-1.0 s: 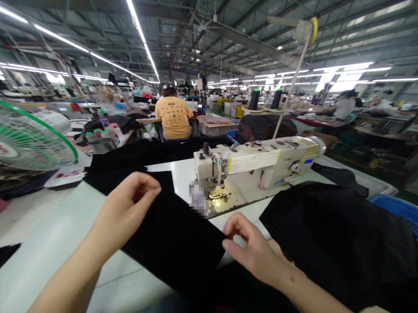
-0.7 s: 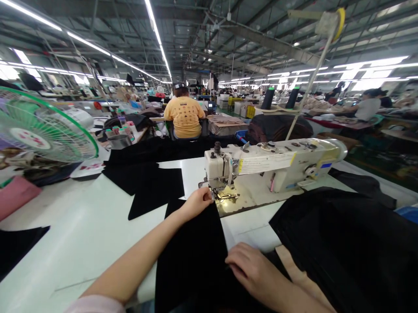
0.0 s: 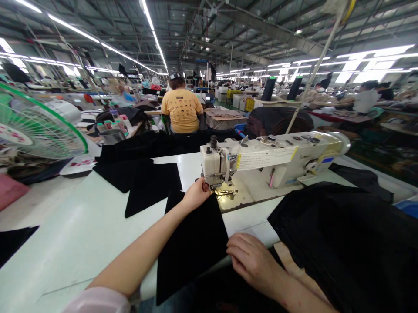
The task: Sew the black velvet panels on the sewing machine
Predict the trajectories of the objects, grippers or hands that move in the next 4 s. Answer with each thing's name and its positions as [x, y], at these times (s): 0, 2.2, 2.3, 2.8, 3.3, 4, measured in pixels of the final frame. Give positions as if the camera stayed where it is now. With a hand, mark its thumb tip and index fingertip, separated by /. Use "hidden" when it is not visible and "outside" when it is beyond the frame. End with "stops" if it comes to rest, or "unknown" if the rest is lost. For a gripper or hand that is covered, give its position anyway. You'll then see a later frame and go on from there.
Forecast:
black velvet panel: [193, 243] [136, 191] stops
black velvet panel: [343, 239] [333, 236] [354, 246] [350, 236] outside outside
left hand: [209, 191]/[208, 187] [158, 181]/[159, 184] [171, 184]/[172, 185] [215, 225]/[222, 215] [247, 249]/[266, 240] [192, 293]/[210, 243]
right hand: [236, 255]/[226, 258] [315, 226]/[317, 232] [331, 222]/[329, 227] [391, 246]/[398, 244] outside/[283, 289] [282, 213]/[283, 208]

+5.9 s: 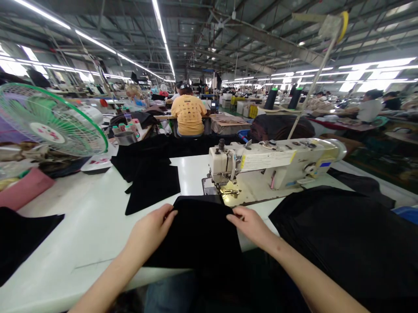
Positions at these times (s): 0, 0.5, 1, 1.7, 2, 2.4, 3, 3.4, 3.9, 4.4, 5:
black velvet panel: [199, 233] [198, 226] [212, 228] [215, 228] [216, 228] [217, 227] [194, 242] [200, 242] [201, 229] [199, 207] [195, 183]
left hand: [175, 212]/[172, 220] [177, 205]/[177, 206] [184, 203]/[188, 203] [186, 199]/[183, 201] [189, 198]/[181, 200] [192, 203]/[176, 206] [211, 189]/[208, 188] [213, 194]/[213, 193] [215, 189]/[215, 187] [217, 237]/[230, 230] [213, 198]/[220, 198]
right hand: [229, 215]/[238, 225] [221, 204]/[223, 206] [247, 209]/[246, 208] [253, 206]/[252, 202] [253, 203]/[252, 202] [254, 200]/[255, 202] [231, 259]/[227, 259] [238, 248]/[233, 253] [239, 243]/[229, 243] [235, 232]/[223, 227] [225, 199]/[219, 198]

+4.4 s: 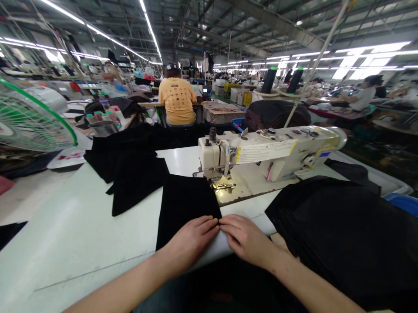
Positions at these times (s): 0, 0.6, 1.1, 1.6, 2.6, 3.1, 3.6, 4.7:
black velvet panel: [188, 209] [183, 180] [176, 180] [125, 194] [128, 199] stops
black velvet panel: hidden [345, 234] [345, 234] [331, 226] hidden [230, 288] [199, 269] [199, 256]
left hand: [209, 242]/[223, 232] [204, 197]/[212, 196] [199, 187]/[190, 170] [155, 195]/[152, 180] [214, 193]/[204, 207] unknown
right hand: [229, 234]/[216, 229] [218, 196]/[211, 195] [280, 216]/[273, 208] [309, 221]/[313, 227] [292, 224]/[274, 207] unknown

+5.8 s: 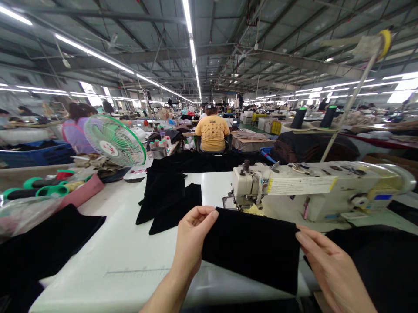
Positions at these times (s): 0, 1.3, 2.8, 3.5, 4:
black velvet panel: [253, 248] [223, 246] [221, 237] [218, 200] [213, 200]
right hand: [297, 234]/[294, 229] [278, 279]/[279, 276] [267, 285]/[251, 272] [248, 224]/[242, 222] [283, 264]/[272, 261]

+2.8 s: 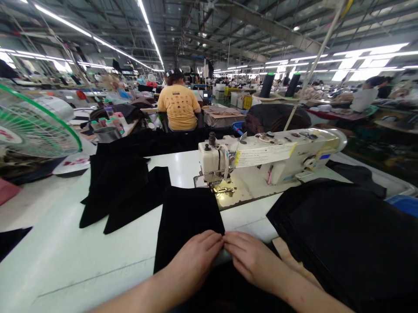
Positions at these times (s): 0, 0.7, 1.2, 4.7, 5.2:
black velvet panel: [188, 222] [184, 185] [178, 185] hidden hidden
black velvet panel: [343, 239] [343, 239] [343, 239] [210, 296] [206, 161]
left hand: [213, 256]/[226, 249] [205, 201]/[213, 200] [200, 193]/[195, 177] unknown
right hand: [234, 253]/[219, 246] [217, 202]/[211, 201] [247, 233]/[238, 232] [280, 229]/[268, 215] [380, 172]/[340, 187]

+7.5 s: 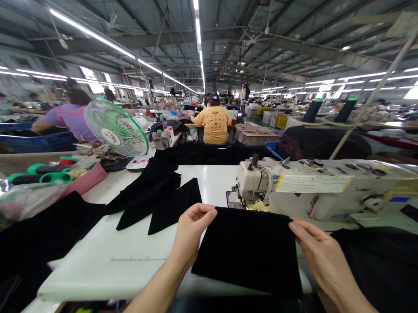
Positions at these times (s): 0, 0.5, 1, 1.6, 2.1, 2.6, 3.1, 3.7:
black velvet panel: [248, 249] [248, 247] [238, 240] [221, 265] [225, 250] [227, 229] [225, 207] [220, 191]
left hand: [219, 211]/[215, 212] [216, 210]/[203, 206] [207, 195]/[198, 198] [237, 210]/[237, 211] [242, 204]/[242, 201] [253, 261]/[258, 263] [246, 237]/[254, 236] [240, 203]/[243, 203]
right hand: [291, 224]/[289, 221] [293, 222]/[292, 222] [285, 240]/[289, 233] [269, 284]/[260, 289] [273, 278]/[263, 278] [271, 276]/[260, 277] [261, 239]/[250, 234] [260, 236]/[251, 224]

